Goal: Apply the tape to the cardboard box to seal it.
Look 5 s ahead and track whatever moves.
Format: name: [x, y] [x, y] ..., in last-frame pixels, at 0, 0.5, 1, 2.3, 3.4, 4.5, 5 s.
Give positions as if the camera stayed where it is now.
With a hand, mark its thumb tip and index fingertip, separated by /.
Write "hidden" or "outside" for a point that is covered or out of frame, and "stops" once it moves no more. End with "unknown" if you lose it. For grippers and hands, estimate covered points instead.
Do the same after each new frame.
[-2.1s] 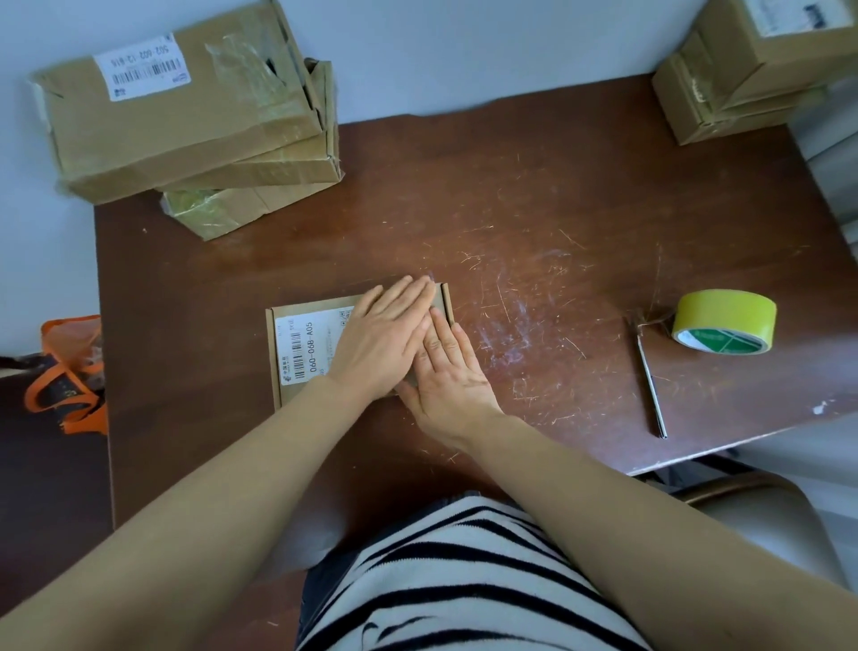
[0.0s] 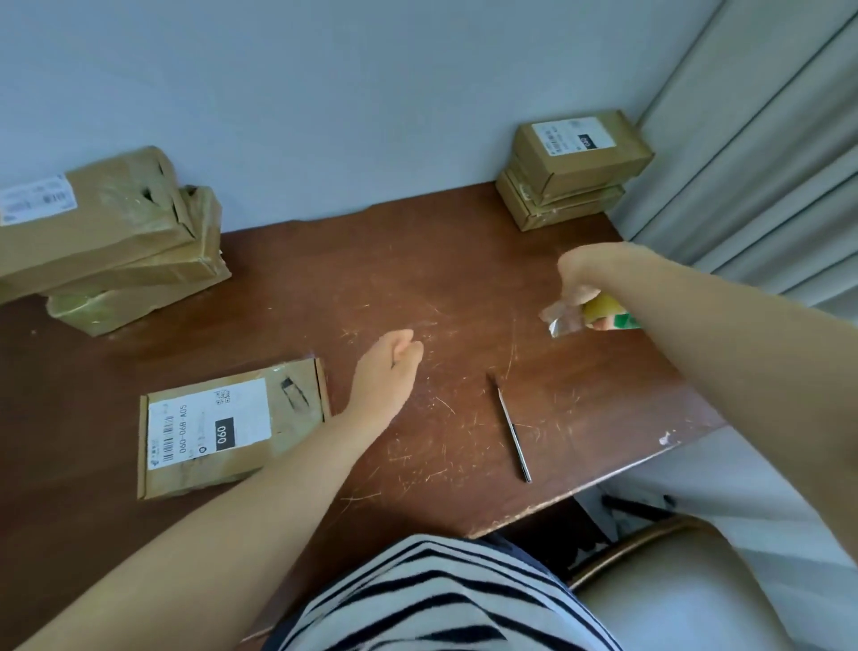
small flat cardboard box with white 060 label: [233, 427] [233, 427] [233, 427] [233, 427] [233, 427] [184, 423] [192, 413]
yellowish roll of packing tape: [610, 311] [442, 391] [303, 408] [266, 502] [284, 500] [181, 390] [274, 434]
left hand: [416, 343]/[413, 329] [397, 325]/[400, 323] [304, 330]/[303, 330] [299, 350]/[302, 353] [321, 405]/[310, 354] [264, 398]/[242, 381] [250, 395]/[277, 328]
right hand: [571, 306]/[577, 296] [407, 349]/[413, 358] [317, 386]/[327, 327] [284, 453]/[273, 456] [286, 457]/[302, 443] [207, 336]/[211, 328] [269, 387]/[291, 389]

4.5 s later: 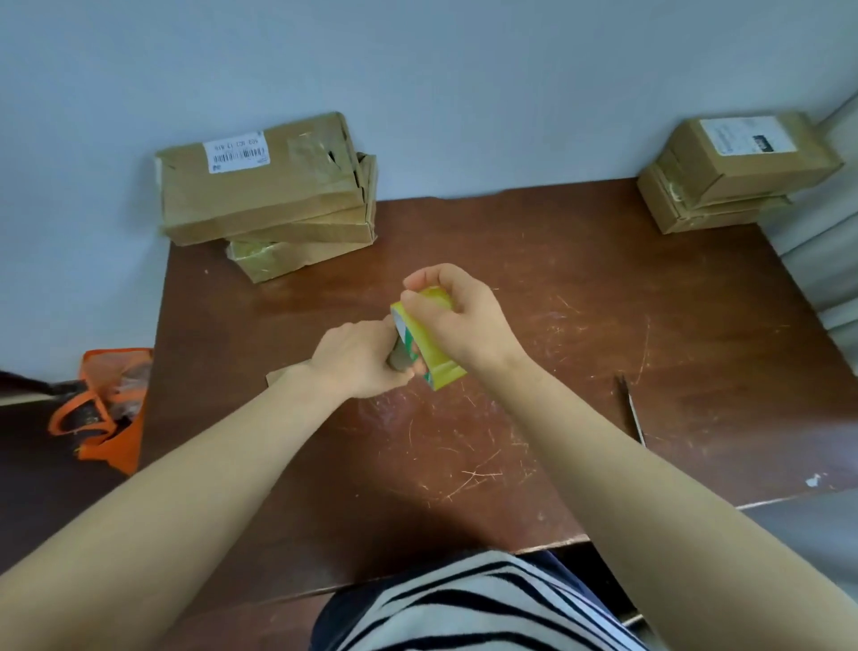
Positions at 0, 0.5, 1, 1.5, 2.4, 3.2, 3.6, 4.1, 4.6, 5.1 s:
small flat cardboard box with white 060 label: [346, 373] [359, 366] [368, 389] [357, 375] [355, 374] [357, 375] [363, 408] [340, 392] [337, 389] [344, 388]
yellowish roll of packing tape: [430, 340] [446, 402] [423, 350] [460, 416] [467, 420] [467, 422] [474, 383] [421, 336] [434, 388] [440, 381]
left hand: [414, 363]/[395, 343] [400, 357]/[440, 297] [394, 351]/[365, 286] [416, 401]/[358, 314] [445, 354]/[423, 313] [432, 390]/[409, 316] [413, 386]/[392, 355] [408, 354]/[376, 308] [398, 365]/[417, 300] [385, 348]/[373, 295]
right hand: [405, 295]/[406, 288] [421, 352]/[437, 358] [408, 331]/[406, 300] [439, 371]/[427, 366] [455, 377]/[444, 395] [445, 383]/[435, 391] [451, 355]/[431, 319] [391, 293]/[384, 267] [406, 336]/[443, 307] [414, 329]/[428, 302]

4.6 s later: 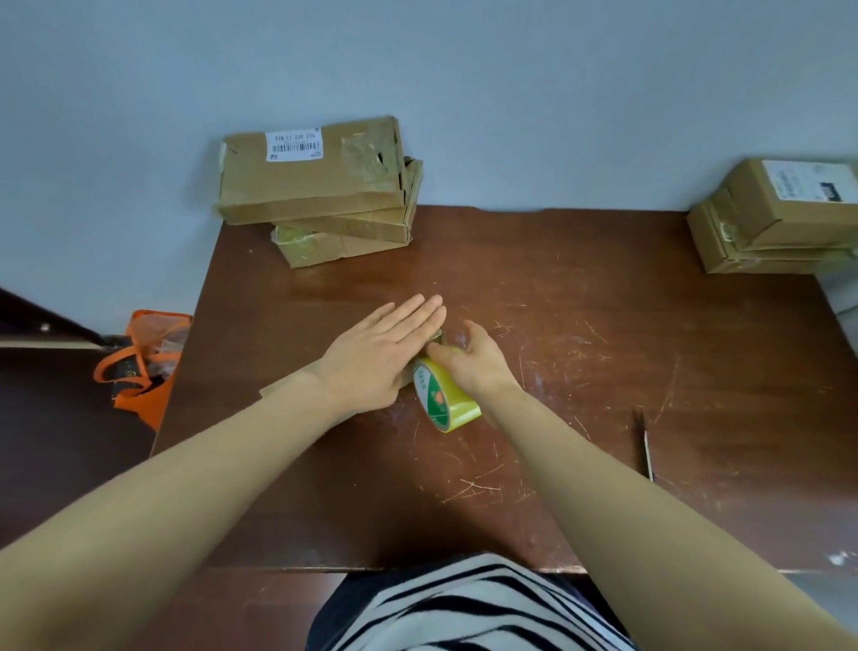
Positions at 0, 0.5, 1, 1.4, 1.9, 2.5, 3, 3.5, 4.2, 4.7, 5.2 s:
small flat cardboard box with white 060 label: [351, 378] [358, 378] [367, 388] [379, 376] stops
yellowish roll of packing tape: [445, 393] [452, 387] [409, 336] [440, 405] [464, 472] [464, 462] [455, 452] [455, 450] [455, 450] [454, 443] [459, 454]
slim metal utility knife: [646, 454] [646, 454] [646, 454] [646, 454] [646, 454] [646, 454] [646, 454] [646, 454] [543, 407] [442, 367] [436, 362]
left hand: [413, 365]/[441, 305] [403, 347]/[400, 294] [423, 432]/[370, 331] [415, 415]/[368, 330] [415, 427]/[375, 330] [464, 336]/[418, 298] [479, 364]/[435, 309] [452, 341]/[422, 311] [415, 374]/[416, 412] [453, 395]/[464, 407] [450, 410]/[469, 414]
right hand: [426, 338]/[467, 316] [434, 332]/[452, 309] [395, 302]/[411, 286] [423, 356]/[410, 338] [439, 421]/[433, 431] [443, 416]/[438, 421] [439, 424]/[436, 404] [583, 424]/[593, 402] [533, 378]/[509, 384] [428, 385]/[418, 349] [411, 367]/[416, 360]

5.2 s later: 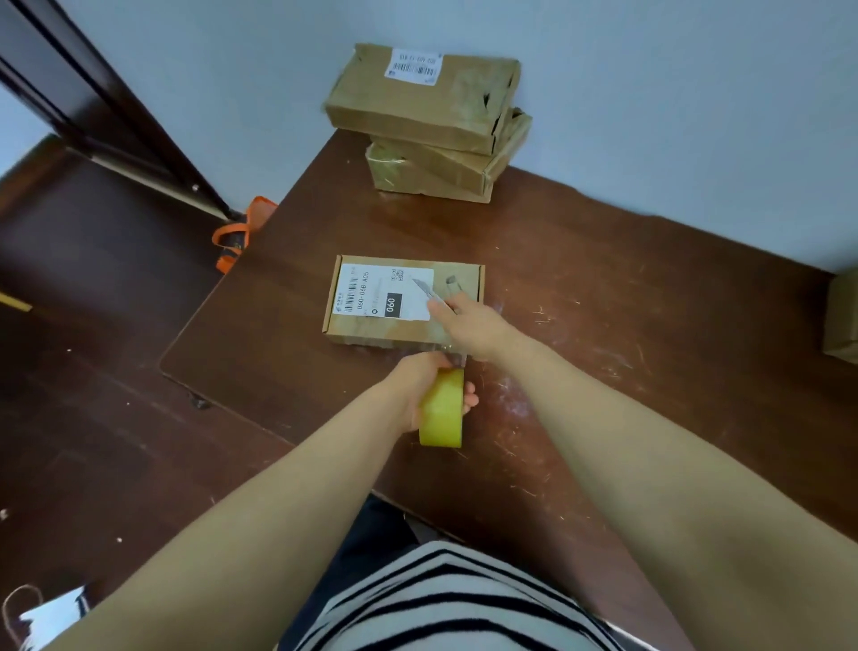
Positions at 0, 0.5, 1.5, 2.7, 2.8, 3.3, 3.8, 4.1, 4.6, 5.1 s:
yellowish roll of packing tape: [441, 408] [438, 407] [432, 407] [404, 403] [410, 395] [478, 345] [554, 300] [562, 271] [618, 262] [618, 262]
slim metal utility knife: [440, 301] [470, 342] [559, 409] stops
left hand: [450, 365]/[465, 375] [438, 364]/[457, 376] [430, 365]/[454, 370] [413, 355]/[427, 371] [423, 346]/[431, 362] [497, 297]/[495, 284] [584, 246]/[594, 236] [623, 210]/[630, 192] [676, 144]/[674, 151] [673, 176]/[647, 203]
right hand: [430, 309]/[441, 309] [481, 331]/[487, 335] [464, 314]/[456, 291] [449, 353]/[419, 301] [451, 324]/[423, 309] [502, 283]/[501, 292] [620, 216]/[613, 227] [628, 185]/[615, 206] [764, 228]/[745, 240] [610, 207]/[717, 178]

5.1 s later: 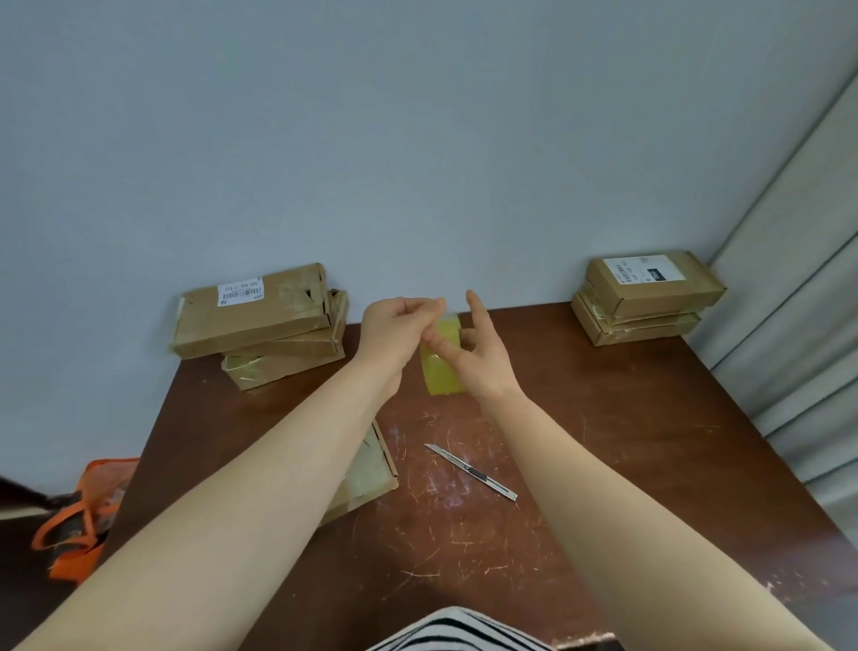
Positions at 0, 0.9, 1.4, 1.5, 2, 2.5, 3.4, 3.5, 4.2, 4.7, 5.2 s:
small flat cardboard box with white 060 label: [328, 477] [328, 477] [328, 477] [328, 477] [328, 477] [328, 477] [328, 477] [328, 477] [328, 477] [328, 477] [314, 461]
yellowish roll of packing tape: [444, 357] [446, 369] [439, 373] [443, 379] [445, 378] [451, 381] [457, 391] [447, 395] [436, 405] [433, 387] [431, 390]
left hand: [442, 301]/[438, 320] [425, 309]/[424, 319] [439, 320]/[441, 326] [442, 326]/[443, 331] [438, 337]/[435, 320] [439, 340]/[430, 321] [443, 345]/[445, 343] [443, 353]/[443, 351] [406, 361]/[408, 366] [298, 407]/[293, 396] [255, 461]/[244, 478]
right hand: [421, 330]/[466, 290] [432, 346]/[442, 312] [447, 325]/[446, 324] [450, 328]/[449, 327] [455, 336]/[448, 329] [453, 338]/[453, 333] [447, 351]/[446, 355] [447, 356]/[447, 360] [431, 407]/[432, 407] [440, 403]/[426, 398] [377, 419]/[383, 443]

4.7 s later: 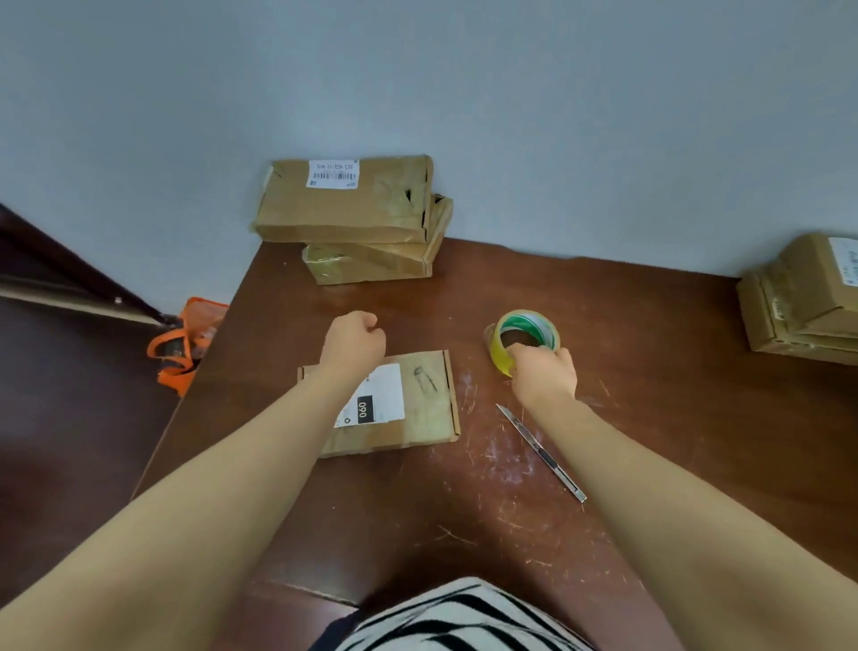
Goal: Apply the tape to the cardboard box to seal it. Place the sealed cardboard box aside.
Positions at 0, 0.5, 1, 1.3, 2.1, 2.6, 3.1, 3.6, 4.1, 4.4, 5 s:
small flat cardboard box with white 060 label: [378, 404] [380, 394] [490, 372] [578, 410] [745, 391] [831, 340] outside outside outside stops
left hand: [371, 329]/[368, 312] [319, 370]/[306, 381] [428, 310]/[423, 321] [528, 328]/[513, 324] [705, 328]/[714, 352] [768, 295]/[799, 304] outside outside outside/[823, 273] [829, 269]/[799, 271] [367, 282]/[368, 278]
right hand: [528, 369]/[512, 355] [453, 367]/[452, 395] [569, 354]/[579, 362] [660, 390]/[695, 428] outside/[845, 393] outside outside outside outside outside [490, 277]/[474, 269]

